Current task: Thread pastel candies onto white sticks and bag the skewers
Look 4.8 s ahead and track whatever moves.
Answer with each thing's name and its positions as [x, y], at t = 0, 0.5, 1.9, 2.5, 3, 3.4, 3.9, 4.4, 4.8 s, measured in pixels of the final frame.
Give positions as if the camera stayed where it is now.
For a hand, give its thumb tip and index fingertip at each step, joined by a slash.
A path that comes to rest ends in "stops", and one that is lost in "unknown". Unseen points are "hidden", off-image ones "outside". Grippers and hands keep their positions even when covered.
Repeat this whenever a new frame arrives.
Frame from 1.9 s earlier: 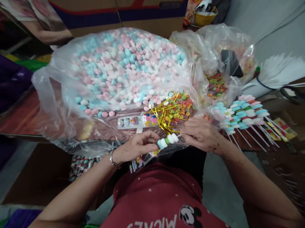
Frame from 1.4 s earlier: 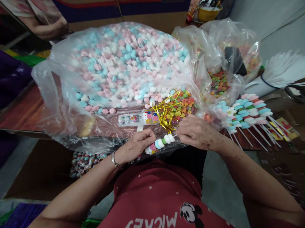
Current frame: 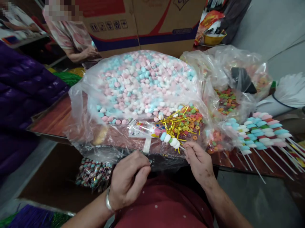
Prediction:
pastel candy skewer with green ring: [169, 139] [152, 147] [158, 140] [155, 140] [151, 133] [151, 130] [158, 130] [139, 169] [144, 164]
clear printed candy sleeve: [150, 130] [139, 138] [152, 131] [150, 132] [145, 127] [147, 124] [155, 127] [137, 170] [142, 165]
left hand: [147, 162]/[147, 162] [135, 116]/[137, 117] [163, 134]/[162, 133] [160, 129]/[159, 130] [160, 130]/[162, 136] [164, 138]/[171, 147] [175, 159]/[174, 164] [160, 160]/[162, 165] [163, 165]/[161, 167]
right hand: [186, 146]/[182, 149] [168, 157]/[164, 160] [163, 152]/[161, 161] [161, 152]/[162, 160] [163, 151]/[161, 159] [162, 150]/[161, 160] [166, 141]/[164, 147] [158, 160]/[159, 163] [168, 164]/[169, 171]

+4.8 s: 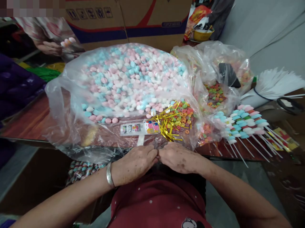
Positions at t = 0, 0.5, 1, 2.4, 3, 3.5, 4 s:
pastel candy skewer with green ring: [138, 160] [144, 154] [150, 149] [155, 147] [146, 157] [147, 157] hidden
clear printed candy sleeve: [136, 162] [142, 156] [150, 151] [154, 149] [144, 157] [145, 158] hidden
left hand: [157, 160]/[155, 162] [154, 141]/[153, 146] [158, 137]/[156, 139] [161, 132]/[157, 133] [167, 154]/[164, 152] [164, 156]/[165, 156] [166, 136]/[168, 134]
right hand: [163, 159]/[164, 165] [177, 121]/[175, 125] [178, 118]/[176, 121] [164, 133]/[162, 136] [163, 152]/[160, 152] [165, 150]/[162, 151] [172, 124]/[169, 128]

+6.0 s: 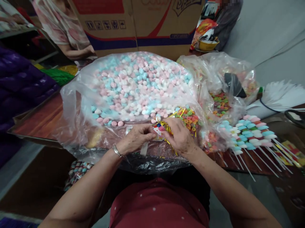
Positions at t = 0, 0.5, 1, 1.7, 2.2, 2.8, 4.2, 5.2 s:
clear printed candy sleeve: [155, 130] [155, 135] [161, 149] [161, 151] [155, 146] [149, 148] [151, 153] [154, 154]
pastel candy skewer with red and orange rings: hidden hidden hidden [269, 136] [253, 129] [184, 142] [180, 154] [180, 149]
white marshmallow candy: hidden hidden hidden hidden [235, 119] [168, 139] [164, 152] hidden
left hand: [156, 135]/[153, 137] [161, 141]/[158, 146] [165, 150]/[165, 151] [168, 155]/[165, 153] [160, 145]/[158, 148] [155, 145]/[154, 147] [156, 149]/[152, 152] [156, 152]/[153, 155]
right hand: [164, 131]/[161, 125] [171, 135]/[174, 143] [181, 147]/[183, 154] [292, 156]/[288, 153] [281, 149]/[273, 146] [215, 150]/[209, 146] [210, 153]/[205, 152] [209, 151]/[202, 149]

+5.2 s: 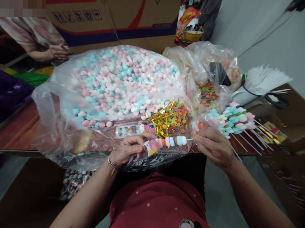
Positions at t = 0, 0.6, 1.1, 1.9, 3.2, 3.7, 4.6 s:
clear printed candy sleeve: [145, 150] [145, 133] [133, 134] [135, 168] [148, 154] [149, 153] [141, 136]
pastel candy skewer with red and orange rings: [170, 142] [169, 140] [170, 142] [173, 140] [162, 143] [162, 142] [170, 122]
white marshmallow candy: hidden [153, 151] [153, 151] [153, 151] [148, 139] [150, 137] [163, 114]
left hand: [144, 148]/[143, 151] [148, 139]/[147, 141] [135, 140]/[134, 144] [133, 157]/[135, 164] [149, 141]/[146, 139] [152, 140]/[150, 139] [136, 127]/[138, 124]
right hand: [197, 140]/[190, 139] [197, 142]/[190, 141] [194, 144]/[188, 143] [195, 143]/[192, 143] [184, 150]/[179, 149] [184, 149]/[177, 148] [183, 140]/[179, 141]

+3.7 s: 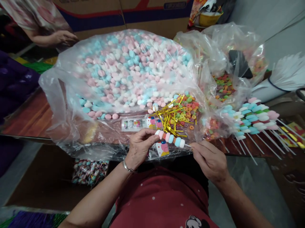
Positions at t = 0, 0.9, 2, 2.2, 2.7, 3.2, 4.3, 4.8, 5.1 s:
clear printed candy sleeve: [157, 149] [148, 131] [162, 142] [163, 139] [161, 141] [144, 140] [145, 137] [147, 145] [150, 141]
pastel candy skewer with red and orange rings: [170, 139] [180, 118] [171, 117] [169, 117] [166, 121] [179, 133] [172, 131] [169, 143] [169, 139]
white marshmallow candy: [158, 133] [173, 109] [165, 104] [162, 106] [157, 110] [162, 133] [158, 129] hidden hidden
left hand: [160, 136]/[158, 134] [143, 121]/[145, 119] [162, 146]/[161, 146] [159, 143]/[159, 144] [157, 141]/[159, 143] [146, 144]/[145, 147] [147, 142]/[147, 145] [151, 145]/[146, 150] [151, 147]/[153, 146]
right hand: [195, 148]/[187, 146] [194, 138]/[189, 139] [174, 137]/[171, 139] [173, 138]/[169, 138] [174, 141]/[170, 140] [207, 136]/[196, 132] [198, 136]/[189, 132] [195, 141]/[187, 139] [193, 141]/[185, 140]

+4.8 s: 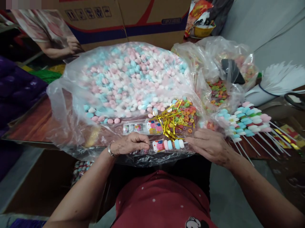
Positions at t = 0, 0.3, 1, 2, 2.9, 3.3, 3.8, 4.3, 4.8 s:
clear printed candy sleeve: [147, 148] [150, 144] [155, 141] [137, 129] [143, 124] [142, 125] [143, 126] [142, 124] [141, 127]
pastel candy skewer with red and orange rings: [168, 145] [168, 142] [163, 142] [153, 140] [154, 135] [153, 135] [153, 135] [153, 134] [151, 136]
left hand: [151, 148]/[146, 153] [151, 150]/[153, 148] [162, 145]/[165, 138] [140, 114]/[141, 114] [143, 114]/[146, 114] [148, 114]/[148, 115] [145, 114]/[149, 118] [143, 115]/[147, 118] [144, 115]/[146, 119]
right hand: [192, 142]/[185, 141] [190, 143]/[183, 142] [182, 150]/[178, 154] [170, 153]/[163, 153] [164, 153]/[163, 159] [166, 150]/[162, 157] [164, 151]/[159, 156] [165, 153]/[159, 154] [161, 153]/[159, 158]

